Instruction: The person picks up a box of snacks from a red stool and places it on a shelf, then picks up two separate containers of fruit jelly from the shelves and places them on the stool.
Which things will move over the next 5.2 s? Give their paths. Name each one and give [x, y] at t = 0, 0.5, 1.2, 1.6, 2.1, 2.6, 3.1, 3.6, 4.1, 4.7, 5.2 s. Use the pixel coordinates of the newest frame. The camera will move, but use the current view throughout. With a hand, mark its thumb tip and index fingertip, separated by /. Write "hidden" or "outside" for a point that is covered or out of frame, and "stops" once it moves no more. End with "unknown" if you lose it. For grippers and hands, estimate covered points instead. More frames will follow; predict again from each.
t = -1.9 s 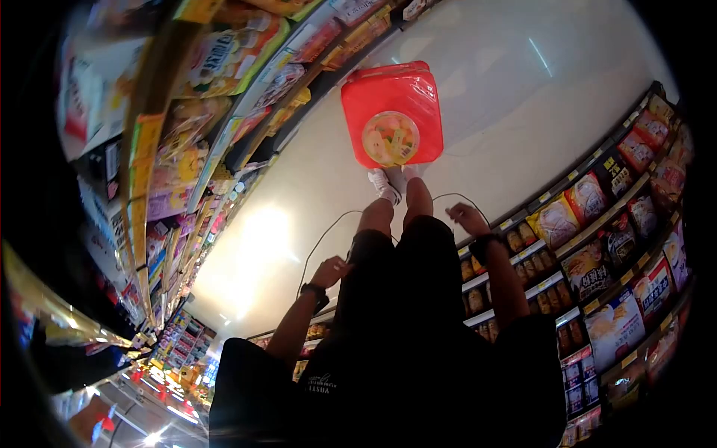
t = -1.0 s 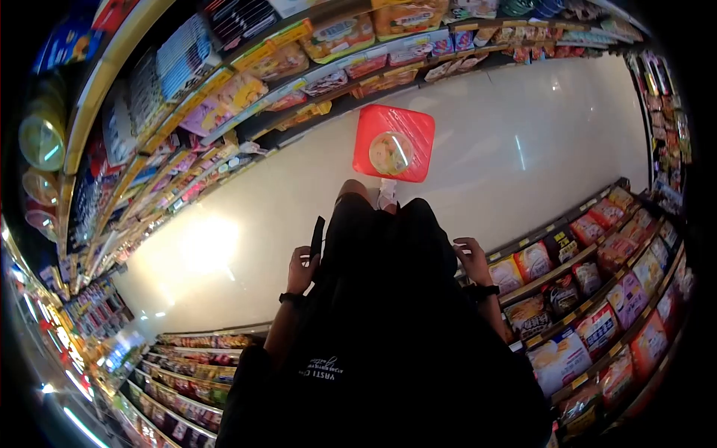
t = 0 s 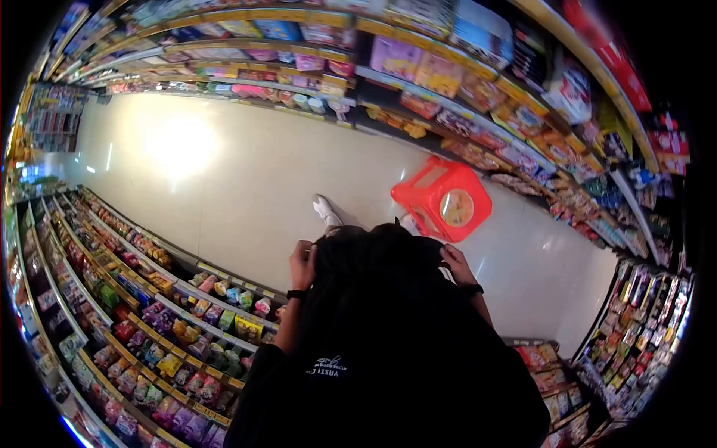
green pear jelly tub: hidden hidden hidden outside outside outside outside outside [125, 6] [192, 49] [308, 114]
left hand: [315, 247]/[314, 248] [264, 229]/[263, 230] [265, 232]/[271, 237] [252, 180]/[255, 189] [225, 149]/[225, 156] [126, 19]/[123, 18] outside outside [105, 13]/[108, 8] [187, 34]/[202, 26] [309, 79]/[324, 82]
right hand: [442, 252]/[438, 254] [368, 195]/[376, 202] [368, 227]/[366, 226] [342, 154]/[342, 152] [264, 39]/[269, 37] outside outside outside [119, 3]/outside [201, 49]/[220, 35] [310, 146]/[338, 143]

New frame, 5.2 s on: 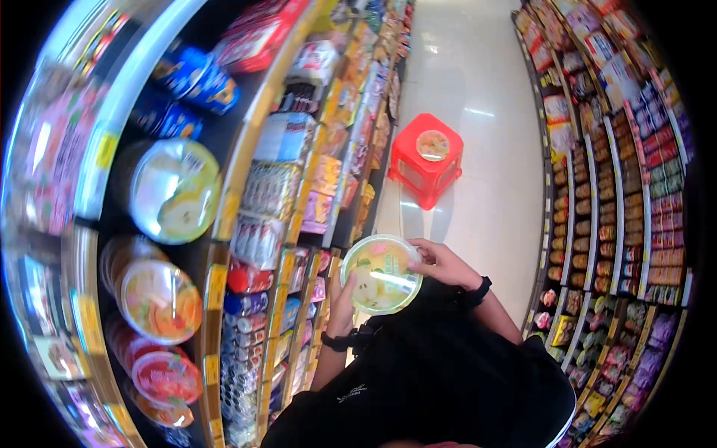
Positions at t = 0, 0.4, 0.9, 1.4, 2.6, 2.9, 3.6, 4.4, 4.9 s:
green pear jelly tub: [382, 274] [426, 214] [423, 151] [429, 140] stops
left hand: [353, 275]/[353, 264] [396, 211]/[410, 209] [390, 143]/[403, 143] [407, 138]/[410, 140] [424, 147]/[422, 152] [424, 145]/[423, 149] [415, 157]/[418, 161] [422, 192]/[418, 195] [423, 216]/[419, 217]
right hand: [411, 268]/[406, 247] [451, 203]/[452, 189] [446, 151]/[451, 144] [448, 135]/[449, 131] [443, 143]/[449, 141] [445, 146]/[448, 149] [445, 147]/[451, 141] [484, 155]/[481, 160] [473, 171]/[477, 177]

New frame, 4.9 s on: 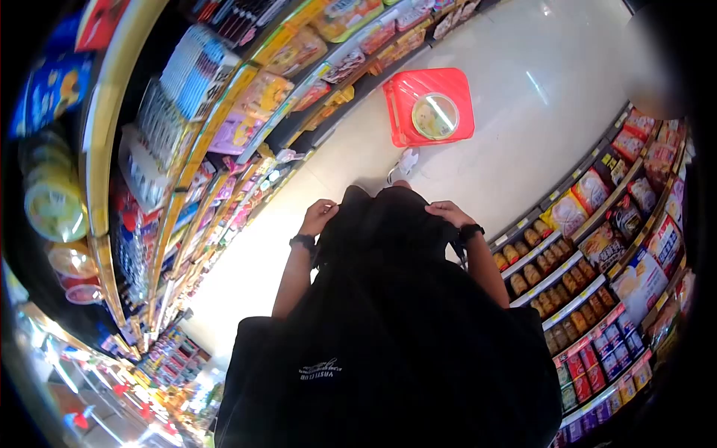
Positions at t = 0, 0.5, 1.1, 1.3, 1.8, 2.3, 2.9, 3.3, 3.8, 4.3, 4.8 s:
left hand: [338, 210]/[336, 205] [323, 254]/[321, 248] [312, 322]/[314, 313] [318, 324]/[320, 319] [319, 324]/[326, 322] [200, 319]/[203, 316] [229, 322]/[235, 320] [174, 328]/[175, 328] [138, 351]/[143, 350] [113, 332]/[111, 330] [101, 313]/[94, 312]
right hand: [428, 210]/[426, 216] [388, 235]/[393, 239] [313, 278]/[323, 271] [291, 296]/[297, 290] [274, 286]/[281, 283] [243, 288]/[249, 286] [223, 263]/[224, 267] [171, 307]/[171, 309] [157, 348]/[160, 350] [123, 331]/[122, 326] [95, 314]/[86, 304]

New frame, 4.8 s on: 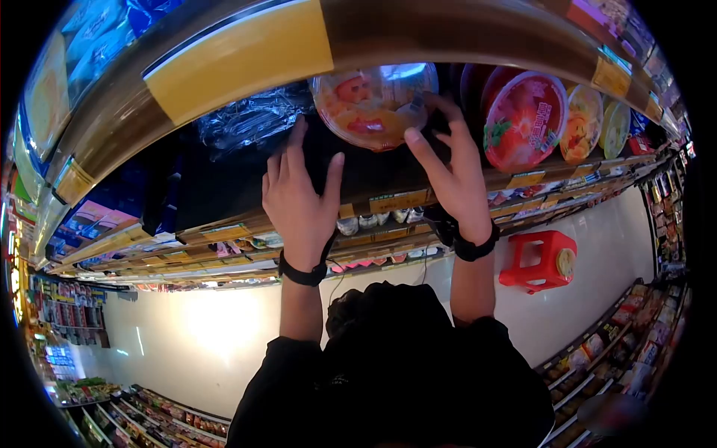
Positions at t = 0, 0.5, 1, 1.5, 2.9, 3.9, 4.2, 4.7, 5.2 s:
orange mixed-fruit jelly tub: [374, 99] [370, 118] [368, 132] [397, 180] [463, 342] [490, 405] [530, 410] [554, 409] [601, 361]
left hand: [335, 153]/[307, 125] [334, 156]/[313, 124] [317, 164]/[304, 142] [337, 238]/[291, 207] [404, 345]/[437, 292] [478, 394]/[522, 382] [545, 402]/[556, 398] [567, 397]/[572, 393] [606, 345]/[612, 343]
right hand: [413, 135]/[429, 99] [406, 134]/[435, 97] [414, 142]/[431, 109] [477, 179]/[484, 139] [512, 359]/[516, 352] [508, 424]/[499, 386] [533, 426]/[528, 393] [554, 424]/[549, 397] [598, 383]/[589, 363]

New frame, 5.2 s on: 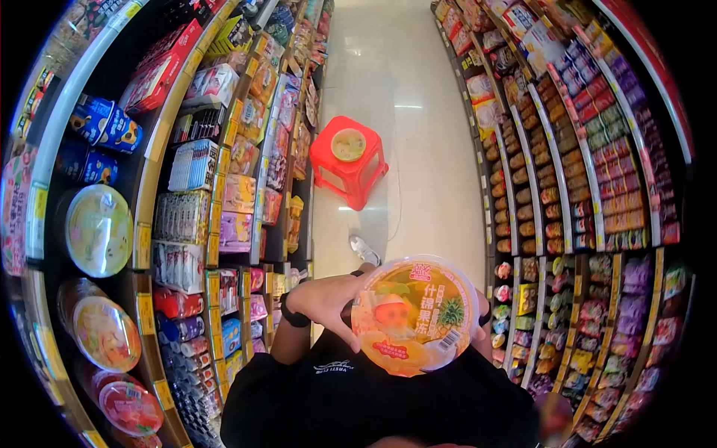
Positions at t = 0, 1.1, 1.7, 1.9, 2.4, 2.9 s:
orange mixed-fruit jelly tub: [414, 316] [365, 133] [358, 118] [349, 119] [337, 129] [343, 141]
left hand: [355, 354]/[401, 274] [355, 138]/[339, 119] [348, 125]/[341, 122] [342, 126]/[337, 128] [338, 135]/[330, 134] [339, 145]/[335, 145]
right hand: [463, 316]/[425, 295] [388, 125]/[383, 129] [373, 106]/[370, 109] [361, 107]/[360, 108] [347, 122]/[348, 119] [353, 137]/[357, 133]

